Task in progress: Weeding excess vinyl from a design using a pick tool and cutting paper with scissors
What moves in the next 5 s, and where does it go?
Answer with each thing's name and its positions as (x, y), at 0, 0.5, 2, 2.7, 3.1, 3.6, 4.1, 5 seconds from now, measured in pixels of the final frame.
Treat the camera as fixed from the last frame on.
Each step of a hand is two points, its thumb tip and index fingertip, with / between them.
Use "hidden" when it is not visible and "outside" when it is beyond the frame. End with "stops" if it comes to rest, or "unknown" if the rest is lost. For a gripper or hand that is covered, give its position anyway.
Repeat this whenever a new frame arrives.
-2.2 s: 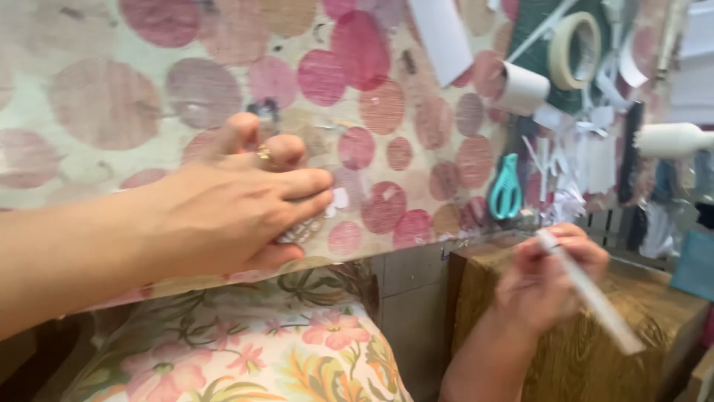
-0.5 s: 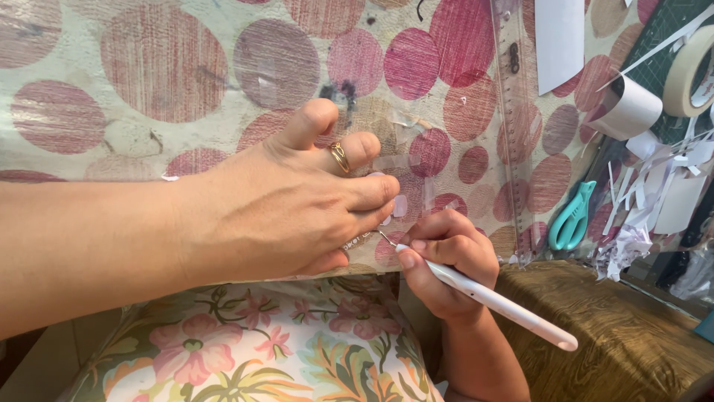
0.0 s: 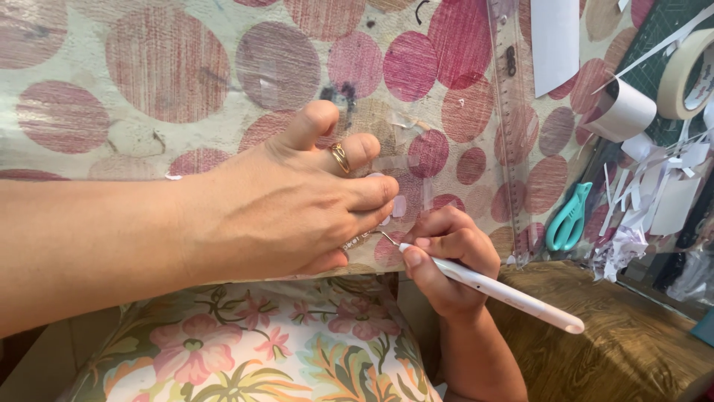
white weeding pick tool: (486, 286) (479, 288) (598, 324) (598, 325) (600, 333) (613, 350) (499, 315) (463, 305)
clear sheet with white vinyl logo: (375, 219) (374, 220) (353, 216) (359, 212) (360, 209) (365, 214) (361, 225) (369, 224)
left hand: (333, 257)/(376, 194) (332, 257)/(375, 194) (336, 257)/(375, 188) (343, 250)/(380, 183) (345, 249)/(381, 182) (338, 260)/(379, 195) (326, 266)/(375, 202) (331, 263)/(357, 207)
right hand: (410, 248)/(430, 258) (402, 249)/(425, 258) (623, 295)/(609, 299) (618, 291)/(606, 298) (623, 303)/(609, 307) (622, 315)/(628, 315) (414, 275)/(435, 280) (384, 263)/(405, 270)

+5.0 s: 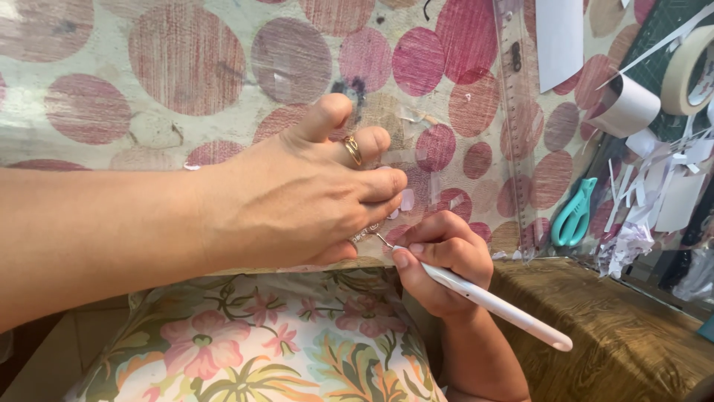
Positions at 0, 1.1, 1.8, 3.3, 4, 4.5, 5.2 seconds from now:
white weeding pick tool: (476, 294) (485, 290) (506, 329) (510, 331) (519, 284) (506, 280) (494, 290)
clear sheet with white vinyl logo: (382, 214) (382, 215) (373, 217) (401, 187) (386, 184) stops
left hand: (345, 254)/(370, 197) (343, 254)/(372, 196) (344, 260)/(390, 190) (410, 268)/(403, 265) (349, 289)/(334, 296) (299, 329)/(348, 292) (356, 256)/(378, 231)
right hand: (397, 253)/(418, 259) (406, 254)/(431, 262) (468, 308)/(474, 288) (457, 301)/(464, 286) (453, 234)/(462, 233) (434, 223)/(453, 241) (421, 230)/(447, 246)

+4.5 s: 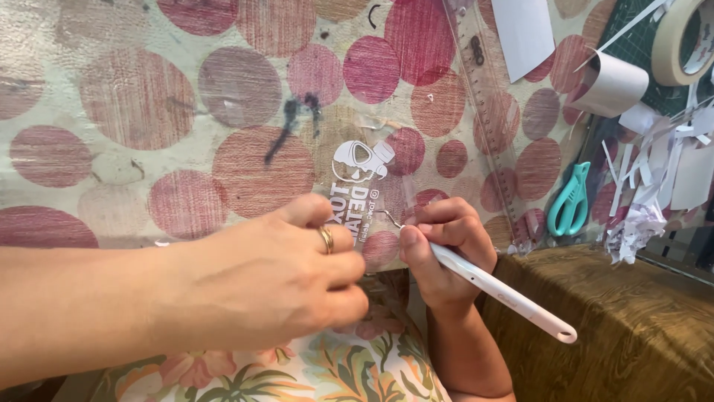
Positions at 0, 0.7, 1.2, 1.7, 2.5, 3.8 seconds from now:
white weeding pick tool: (484, 280) (476, 291) (483, 291) (513, 286) (483, 320) (485, 323)
clear sheet with white vinyl logo: (357, 192) (358, 195) (359, 196) (357, 190) (354, 187) (350, 206)
left hand: (285, 343)/(327, 304) (334, 267)/(356, 240) (314, 257)/(353, 243) (302, 251)/(348, 253) (312, 222)/(328, 236) (335, 256)/(319, 222)
right hand: (408, 228)/(430, 245) (399, 236)/(427, 250) (407, 237)/(433, 252) (452, 255)/(465, 261) (426, 272)/(435, 276) (423, 270)/(435, 273)

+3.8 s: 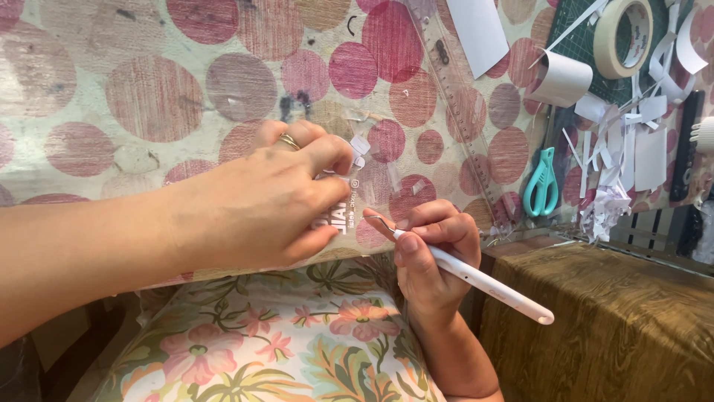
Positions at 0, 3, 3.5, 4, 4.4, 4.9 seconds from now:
white weeding pick tool: (470, 275) (561, 361) (573, 328) (565, 307) (568, 304) (572, 304)
right hand: (412, 234)/(423, 237) (544, 331)/(546, 336) (560, 304)/(561, 307) (552, 285)/(551, 288) (557, 283)/(555, 285) (585, 300)/(576, 273)

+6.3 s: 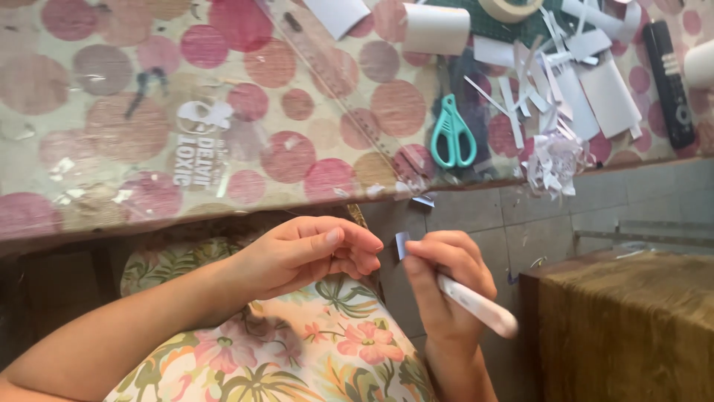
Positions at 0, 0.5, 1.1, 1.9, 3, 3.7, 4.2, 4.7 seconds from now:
white weeding pick tool: (463, 295) (359, 273) (275, 278) (243, 186) (224, 139) (225, 224) (211, 224) (207, 219)
clear sheet with white vinyl logo: (202, 146) (202, 146) (202, 146) (204, 144) (227, 147) (226, 149) (233, 147) (232, 147)
left hand: (340, 236)/(375, 247) (233, 244)/(294, 246) (141, 256)/(217, 245) (160, 229)/(158, 200) (185, 220)/(205, 192) (160, 213)/(182, 189) stops
right hand: (411, 254)/(411, 251) (305, 247)/(311, 243) (245, 248)/(251, 253) (218, 203)/(234, 212) (220, 160)/(222, 167) (233, 188)/(218, 182) (218, 192)/(208, 182) (213, 190)/(204, 178)

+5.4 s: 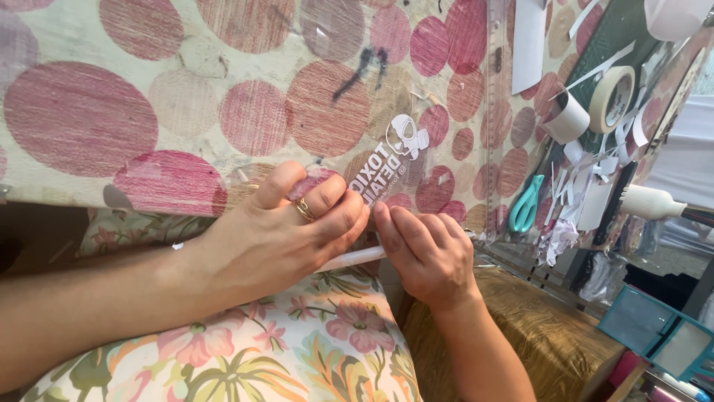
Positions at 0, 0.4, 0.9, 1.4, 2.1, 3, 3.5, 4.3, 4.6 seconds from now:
white weeding pick tool: (377, 254) (412, 264) (491, 252) (474, 259) (478, 248) (476, 251) (479, 250) (499, 274) (466, 285)
left hand: (334, 237)/(366, 211) (329, 235)/(361, 212) (326, 238)/(364, 210) (324, 225)/(382, 213) (303, 224)/(376, 215) (297, 211)/(377, 213) (306, 219)/(378, 213) (299, 225)/(380, 214) (342, 233)/(372, 216)
right hand: (388, 227)/(377, 207) (401, 234)/(403, 217) (432, 224)/(449, 220) (422, 221)/(442, 224) (415, 211)/(434, 219) (414, 214)/(434, 222) (415, 214)/(437, 223) (447, 241)/(460, 245) (413, 264)/(428, 260)

